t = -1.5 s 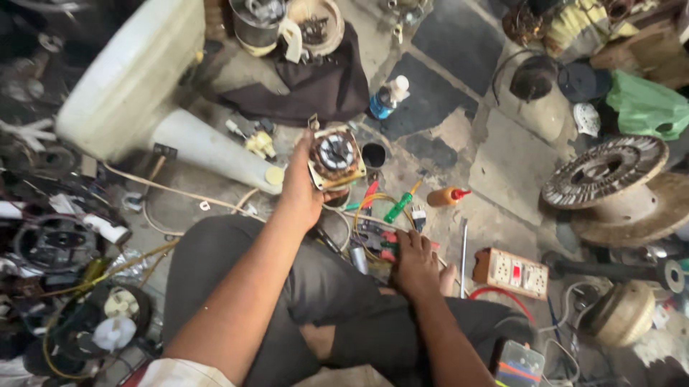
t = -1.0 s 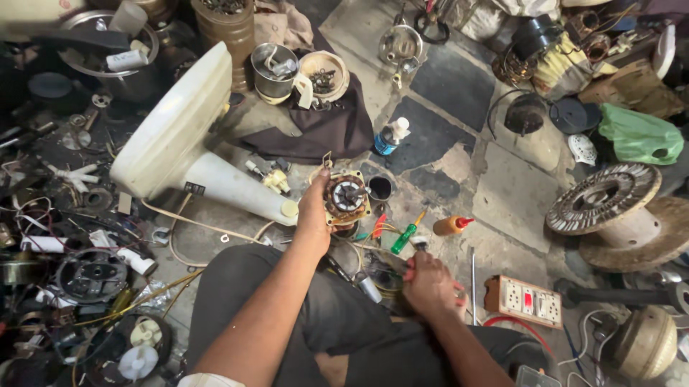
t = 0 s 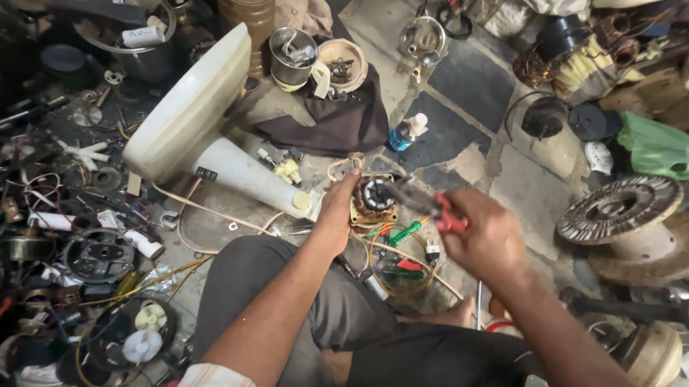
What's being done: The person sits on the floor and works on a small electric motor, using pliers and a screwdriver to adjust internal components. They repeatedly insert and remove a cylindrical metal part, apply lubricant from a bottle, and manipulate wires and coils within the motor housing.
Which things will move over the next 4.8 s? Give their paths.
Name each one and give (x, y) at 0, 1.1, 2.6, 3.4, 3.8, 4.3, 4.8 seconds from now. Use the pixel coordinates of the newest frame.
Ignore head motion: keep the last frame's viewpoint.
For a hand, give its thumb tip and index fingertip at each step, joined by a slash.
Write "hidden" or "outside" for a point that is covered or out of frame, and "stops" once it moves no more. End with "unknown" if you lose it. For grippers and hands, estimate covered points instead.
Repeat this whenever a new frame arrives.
cylindrical rotor with steel shaft: (379, 193) (374, 190) (374, 200) (377, 203) stops
red-handled pliers: (439, 212) (415, 250) (410, 222) (488, 200) (479, 230) (437, 226) (471, 246)
left hand: (354, 173)/(369, 182) (348, 173)/(365, 182) (351, 182)/(363, 193) stops
right hand: (436, 216)/(440, 199) (401, 250)/(402, 240) (410, 228)/(419, 209) (456, 194)/(480, 184) (460, 215)/(484, 204) (439, 242)/(450, 221) (452, 245)/(467, 239)

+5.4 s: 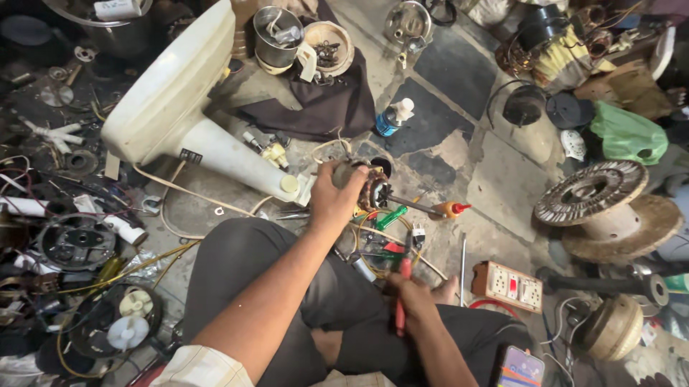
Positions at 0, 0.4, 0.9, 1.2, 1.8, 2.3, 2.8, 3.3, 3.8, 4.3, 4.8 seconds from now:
motor stator housing with copper coils: (363, 186) (372, 196) (389, 201) (394, 201) (399, 202) (392, 200) (397, 203) (399, 204) (403, 211) (396, 206) (390, 204)
cylindrical rotor with steel shaft: (382, 196) (391, 202) (419, 215) (424, 218) (432, 215) (428, 207) (437, 206) (435, 208) (439, 214) (432, 204) (425, 206)
red-handled pliers: (405, 274) (387, 267) stops
left hand: (362, 170)/(346, 164) (370, 177)/(355, 175) (397, 195)/(397, 195) (415, 221)/(370, 178) (407, 211)/(370, 172) (394, 202)/(386, 174) (400, 206)/(391, 178) (402, 212)/(394, 177) (406, 224)/(399, 182) (390, 210)/(392, 179) (390, 210)/(390, 178)
right hand: (390, 272)/(391, 274) (373, 214)/(406, 184) (410, 209)/(403, 197) (441, 204)/(402, 189) (441, 192)/(414, 189) (409, 211)/(426, 184) (420, 212)/(440, 191) (424, 212)/(442, 195) (429, 221)/(442, 201) (439, 214)/(441, 195) (428, 216)/(431, 196)

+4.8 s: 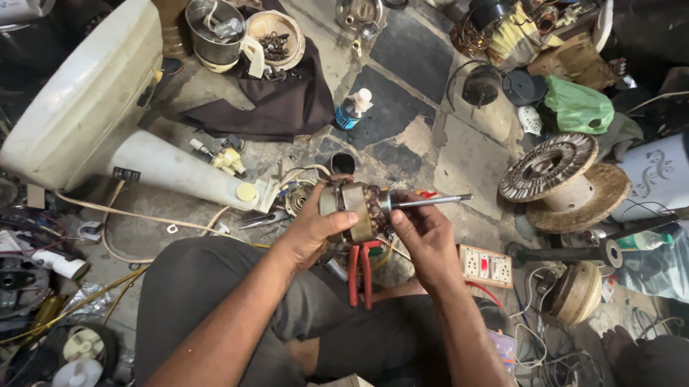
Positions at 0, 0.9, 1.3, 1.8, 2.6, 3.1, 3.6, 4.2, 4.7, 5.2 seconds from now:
motor stator housing with copper coils: (352, 207) (349, 216) (348, 215) (348, 216) (307, 209) (326, 217) (330, 221) (310, 214) (306, 210) (299, 234)
cylindrical rotor with steel shaft: (389, 205) (387, 215) (385, 211) (389, 214) (379, 312) (461, 288) (364, 222) (343, 215) hidden hidden
left hand: (351, 216)/(351, 179) (353, 218)/(358, 183) (347, 215)/(354, 181) (343, 210)/(360, 182) (263, 188)/(344, 179) (290, 195)/(350, 187) (295, 202)/(352, 190) (291, 198)/(337, 182) (287, 195)/(328, 188) (287, 195)/(326, 183)
right hand: (392, 216)/(394, 193) (388, 233)/(392, 201) (391, 212)/(400, 190) (449, 207)/(420, 202) (385, 290)/(374, 288) (450, 316)/(458, 256) (431, 252)/(398, 223) (396, 265)/(386, 230) (407, 257)/(400, 244) (343, 227)/(361, 219)

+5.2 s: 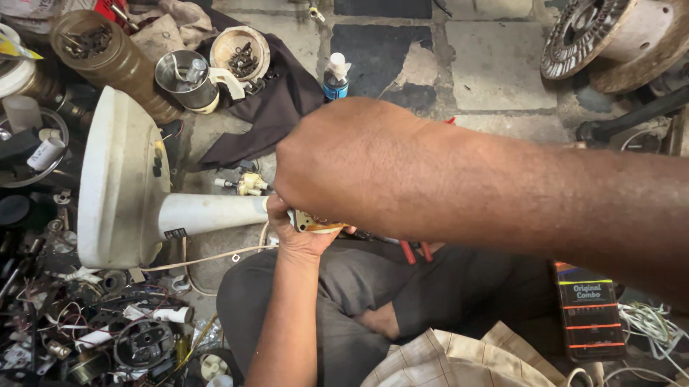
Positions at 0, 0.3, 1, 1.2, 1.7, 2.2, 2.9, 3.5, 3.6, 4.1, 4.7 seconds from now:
motor stator housing with copper coils: (312, 223) (317, 206) (320, 196) (321, 196) (311, 195) (314, 194) (340, 183) (352, 184) (352, 185) (342, 186) (348, 190)
cylindrical rotor with steel shaft: hidden hidden (492, 154) (419, 170) (333, 189) (336, 188) (379, 168) (393, 169) (391, 169) (384, 172) (391, 178)
left hand: (283, 193)/(319, 164) (283, 192)/(321, 165) (271, 192)/(337, 154) (274, 194)/(336, 154) (281, 190)/(329, 155) (288, 187)/(333, 152) (336, 183)/(333, 149) (368, 199)/(341, 156) (367, 203)/(342, 155) (353, 198)/(337, 155) (360, 205)/(338, 158)
right hand: (311, 214)/(329, 198) (359, 195)/(367, 187) (486, 175)/(488, 133) (405, 208)/(418, 141) (321, 223)/(325, 157) (330, 220)/(326, 159) (382, 173)/(377, 147) (402, 157)/(383, 165) (401, 155)/(384, 163) (400, 169)/(375, 154) (405, 169)/(383, 176)

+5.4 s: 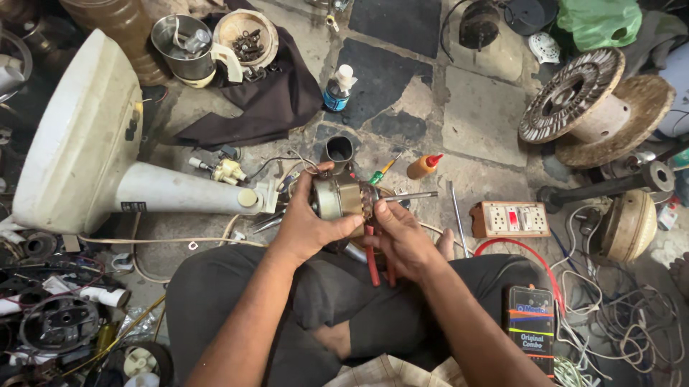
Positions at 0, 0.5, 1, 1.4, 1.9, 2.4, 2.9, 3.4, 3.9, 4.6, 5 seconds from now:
motor stator housing with copper coils: (341, 200) (342, 200) (342, 200) (353, 202) (339, 198) (331, 196) (323, 197) (319, 195) (317, 195) (313, 193) (318, 201)
cylindrical rotor with steel shaft: (375, 201) (375, 195) (376, 199) (388, 194) (374, 202) (351, 187) (334, 192) (341, 190) (326, 186) (315, 186) (321, 191)
left hand: (356, 222)/(334, 167) (358, 224)/(333, 168) (356, 221)/(338, 168) (364, 232)/(345, 167) (356, 219)/(339, 166) (307, 167)/(331, 170) (310, 166)/(317, 169) (315, 170)/(309, 165) (298, 168)/(307, 173) (291, 169)/(304, 171) (298, 175)/(310, 179)
right hand: (383, 204)/(363, 203) (384, 199)/(369, 194) (386, 203)/(377, 193) (397, 196)/(387, 192) (374, 218)/(380, 194) (341, 204)/(362, 176) (322, 203)/(343, 171) (328, 194)/(348, 186) (323, 203)/(335, 173) (310, 202)/(322, 176) (310, 196)/(324, 187)

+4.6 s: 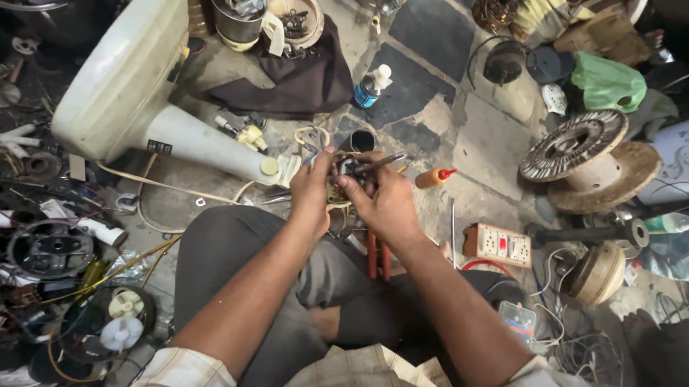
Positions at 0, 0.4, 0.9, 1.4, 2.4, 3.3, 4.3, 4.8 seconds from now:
motor stator housing with copper coils: (344, 176) (345, 185) (351, 184) (357, 187) (358, 183) (365, 178) (355, 177) (356, 176)
cylindrical rotor with steel shaft: (351, 169) (354, 175) (356, 175) (364, 182) (370, 181) (377, 179) (360, 168) (346, 162)
left hand: (327, 149)/(337, 155) (330, 157)/(338, 164) (335, 153)/(341, 164) (345, 157)/(351, 166) (339, 151)/(354, 161) (353, 154)/(362, 162) (339, 145)/(360, 151) (330, 154)/(357, 153)
right hand: (344, 182)/(358, 161) (345, 177)/(356, 172) (556, 118)/(545, 57) (487, 68)/(510, 15) (436, 165)/(392, 144) (346, 188)/(374, 153) (382, 156)/(379, 140) (360, 218)/(394, 163)

